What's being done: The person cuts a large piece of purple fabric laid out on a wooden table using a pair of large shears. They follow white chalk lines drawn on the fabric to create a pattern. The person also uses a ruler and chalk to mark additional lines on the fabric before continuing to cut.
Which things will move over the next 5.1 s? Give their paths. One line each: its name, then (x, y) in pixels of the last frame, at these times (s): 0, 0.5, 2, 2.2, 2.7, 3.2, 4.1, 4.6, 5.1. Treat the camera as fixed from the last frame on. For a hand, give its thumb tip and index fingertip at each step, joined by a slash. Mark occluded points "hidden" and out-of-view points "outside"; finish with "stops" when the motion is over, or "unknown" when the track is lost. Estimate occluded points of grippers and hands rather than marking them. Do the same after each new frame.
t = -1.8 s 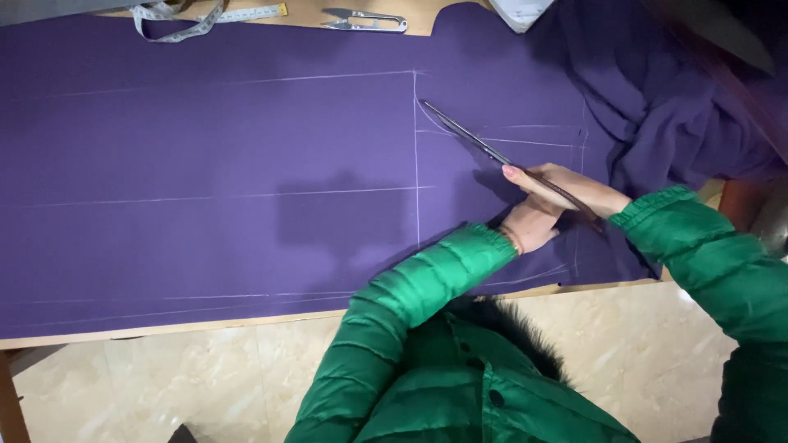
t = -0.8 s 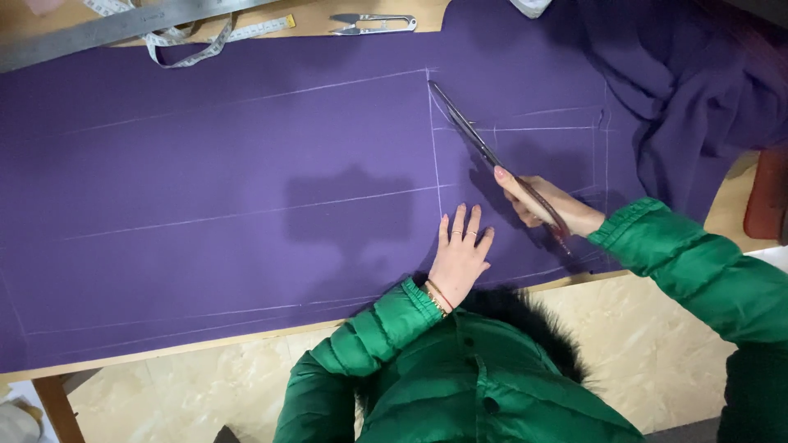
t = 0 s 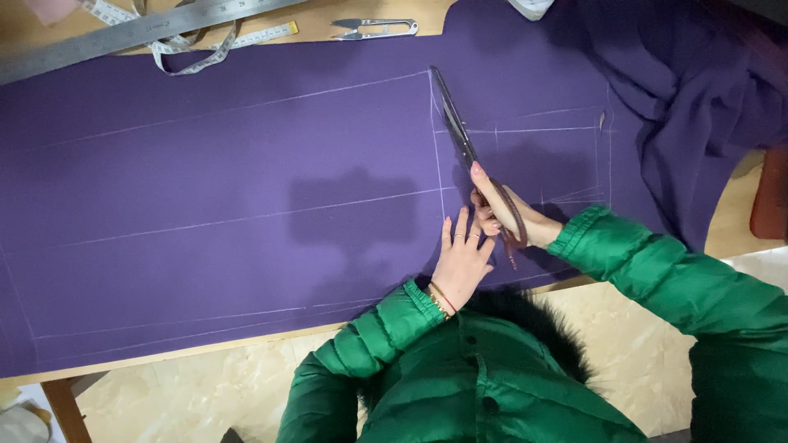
large tailor's shears: (475, 162) (465, 154) (525, 71) (511, 49) (498, 44) (489, 42) (435, 50) (427, 53) (392, 62)
left hand: (490, 270)/(492, 237) (490, 271)/(491, 235) (480, 141)/(446, 95) (479, 138)/(448, 93) (482, 138)/(451, 93) (482, 137)/(450, 96) stops
right hand: (474, 170)/(471, 200) (463, 159)/(460, 197) (541, 73)/(512, 85) (532, 56)/(505, 63) (520, 51)/(510, 63) (497, 51)/(529, 43) (440, 59)/(475, 44) (433, 61)/(467, 51) (393, 71)/(439, 57)

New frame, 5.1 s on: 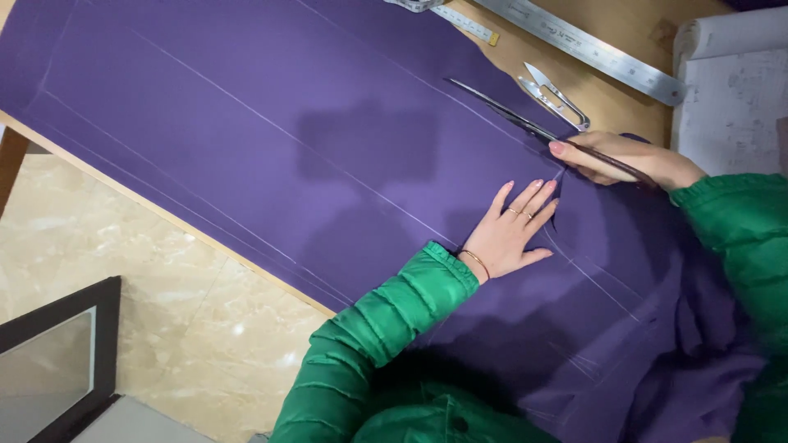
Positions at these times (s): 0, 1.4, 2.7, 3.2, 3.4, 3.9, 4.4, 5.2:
large tailor's shears: (552, 138) (489, 101) (431, 65) (414, 56) (384, 32) (353, 10) outside outside
left hand: (551, 253)/(558, 200) (554, 263)/(556, 196) (389, 174)/(379, 114) (388, 174)/(377, 112) stops
right hand: (547, 146)/(592, 168) (486, 111)/(524, 127) (428, 70)/(454, 98) (410, 65)/(443, 89) (381, 33)/(406, 79) (346, 11)/(391, 45) (327, 2)/(377, 30) outside

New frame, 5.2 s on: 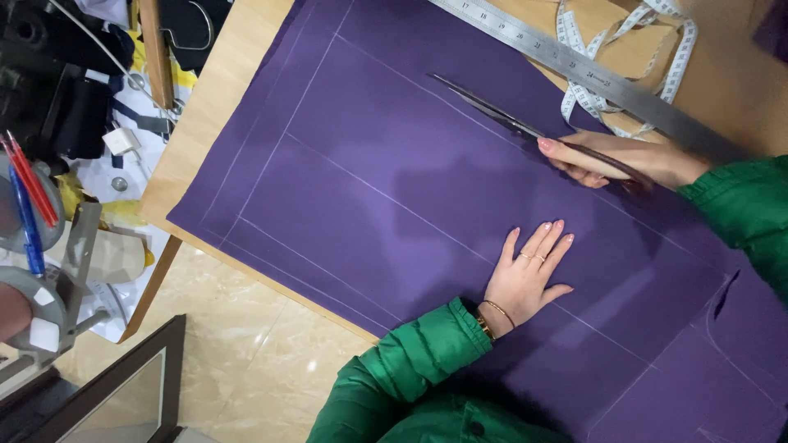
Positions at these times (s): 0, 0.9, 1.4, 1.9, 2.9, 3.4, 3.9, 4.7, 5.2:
large tailor's shears: (540, 135) (483, 99) (476, 96) (449, 84) (417, 72) (405, 65) (405, 63) (413, 59) (648, 321)
left hand: (572, 288)/(571, 235) (572, 289)/(571, 235) (571, 288)/(572, 236) (571, 288)/(571, 236) (571, 286)/(571, 233) (571, 285)/(571, 233) (571, 286)/(571, 233) (572, 285)/(571, 232) (575, 316)/(567, 273)
right hand: (533, 144)/(574, 169) (479, 106)/(510, 132) (474, 100)/(500, 133) (445, 92)/(482, 125) (408, 75)/(458, 101) (393, 65)/(441, 91) (394, 65)/(435, 105) (406, 59)/(438, 107) (674, 336)/(637, 347)

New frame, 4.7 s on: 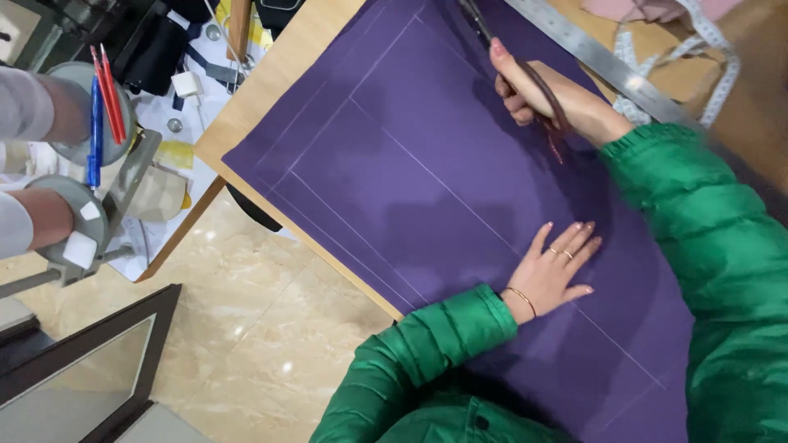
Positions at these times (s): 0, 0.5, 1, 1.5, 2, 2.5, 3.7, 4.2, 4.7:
large tailor's shears: (495, 44) (675, 321) outside outside outside outside outside outside outside
large purple fabric: (603, 327) (603, 327) (603, 327) (603, 327) (610, 347) (646, 415) stops
left hand: (593, 291)/(600, 239) (590, 324)/(590, 279) outside outside outside outside outside outside outside
right hand: (490, 42)/(506, 93) (702, 333)/(657, 350) outside outside outside outside outside outside outside

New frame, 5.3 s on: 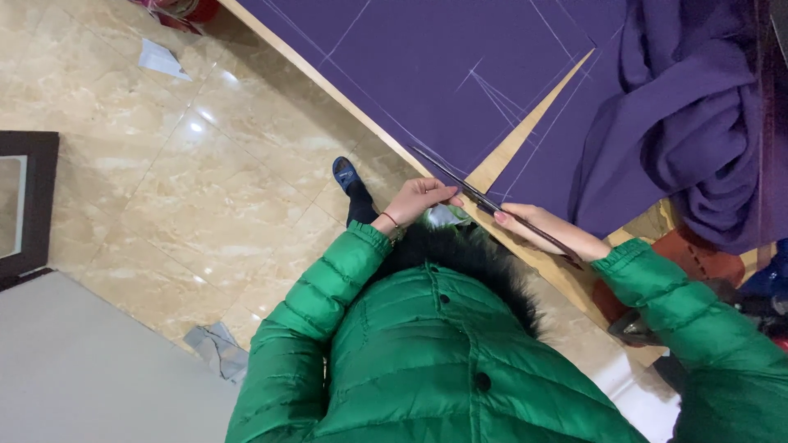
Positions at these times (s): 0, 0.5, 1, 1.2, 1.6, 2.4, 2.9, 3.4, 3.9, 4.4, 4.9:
large tailor's shears: (494, 207) (474, 194) (460, 189) (453, 184) (447, 180) (429, 167) (430, 164) (416, 153) (398, 140) (389, 130) (376, 121)
narrow purple fabric strip: hidden (437, 179) (430, 179) (426, 177) (417, 172) (369, 126) (376, 136) (371, 127) (367, 122) stops
left hand: (457, 188)/(451, 196) (454, 192)/(449, 200) (446, 200)/(443, 206) (442, 201)/(439, 206) (441, 205)/(438, 208) (390, 155)/(359, 136) (377, 138)/(370, 139) (377, 142)/(371, 143) (375, 146)/(369, 145) (367, 147)/(364, 149) (367, 152)/(364, 153)
right hand: (498, 215)/(490, 219) (479, 201)/(467, 202) (465, 196)/(459, 206) (455, 189)/(450, 205) (445, 185)/(448, 194) (426, 172)/(439, 196) (427, 170)/(431, 189) (415, 159)/(424, 183) (396, 145)/(404, 164) (385, 133)/(390, 153) (371, 124)/(385, 152)

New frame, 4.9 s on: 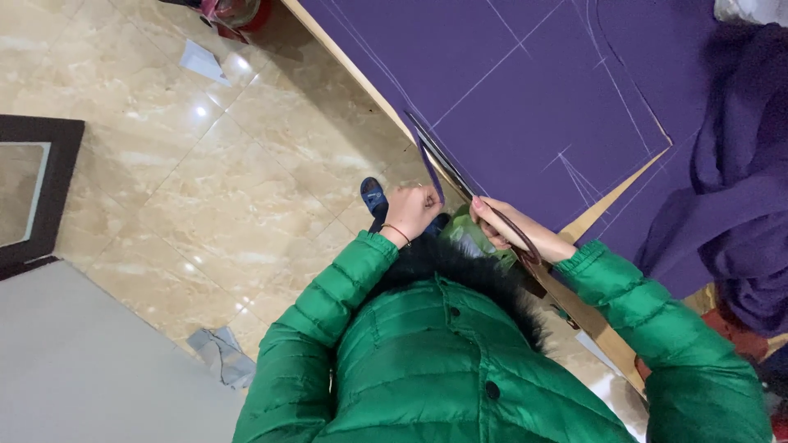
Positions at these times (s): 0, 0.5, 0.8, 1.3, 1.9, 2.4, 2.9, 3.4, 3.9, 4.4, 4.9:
large tailor's shears: (472, 193) (459, 178) (447, 160) (440, 149) (423, 132) (417, 136) (408, 114) (397, 105) (382, 87) (359, 57) (338, 28)
narrow purple fabric strip: (436, 180) (430, 176) (425, 171) (416, 164) (403, 150) (368, 99) (372, 89) (362, 88) (358, 89) (356, 86) (350, 83)
left hand: (437, 205)/(434, 206) (434, 206)/(431, 207) (429, 207)/(427, 206) (424, 208)/(422, 209) (414, 201)/(411, 200) (372, 98)/(361, 88) (371, 100)/(369, 97) (361, 106)/(361, 105) (359, 112)/(359, 112) (361, 115)/(360, 113) (354, 115)/(355, 114)
right hand: (470, 198)/(472, 219) (459, 183)/(452, 200) (446, 164)/(442, 183) (437, 153)/(441, 176) (421, 133)/(436, 165) (414, 138)/(432, 166) (405, 114)/(415, 147) (392, 104)/(405, 137) (377, 85)/(394, 120) (354, 55)/(374, 92) (332, 29)/(353, 69)

